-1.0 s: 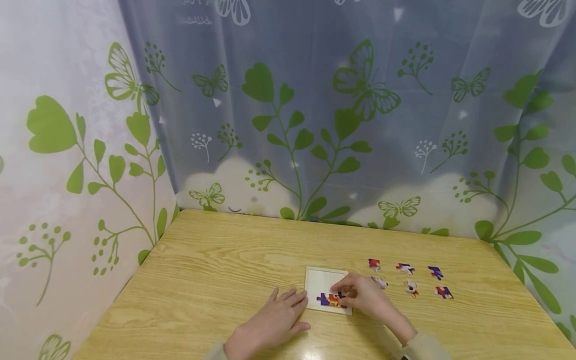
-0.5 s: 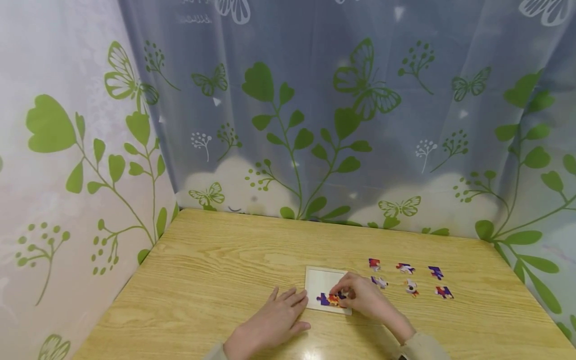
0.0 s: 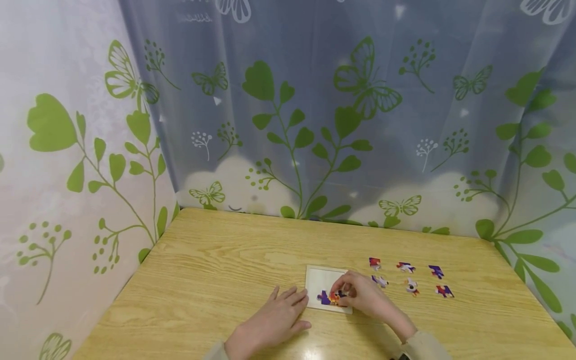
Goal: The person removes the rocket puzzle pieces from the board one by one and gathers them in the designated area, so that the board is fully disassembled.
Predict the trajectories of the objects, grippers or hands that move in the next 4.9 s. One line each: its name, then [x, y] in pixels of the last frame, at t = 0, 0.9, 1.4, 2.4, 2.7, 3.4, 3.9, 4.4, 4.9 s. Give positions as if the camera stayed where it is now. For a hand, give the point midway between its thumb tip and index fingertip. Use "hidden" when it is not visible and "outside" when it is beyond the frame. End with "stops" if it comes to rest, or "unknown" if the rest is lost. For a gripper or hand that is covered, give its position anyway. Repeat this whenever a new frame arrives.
purple and orange-red puzzle piece: [328, 298] [332, 286] [349, 280] [406, 292] [415, 302] [418, 308] stops
right hand: [333, 290] [333, 274] [348, 269] [402, 281] [412, 292] [413, 298] [415, 282] [401, 272] [373, 264]

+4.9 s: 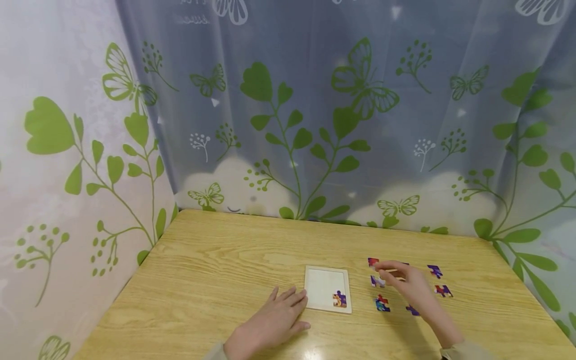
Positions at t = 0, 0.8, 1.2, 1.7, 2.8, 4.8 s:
purple and yellow corner puzzle piece: [339, 299] [339, 299] [339, 299] [340, 298] [360, 287] [449, 312]
right hand: [372, 264] [338, 280] [337, 290] [338, 292] [355, 274] [441, 297]

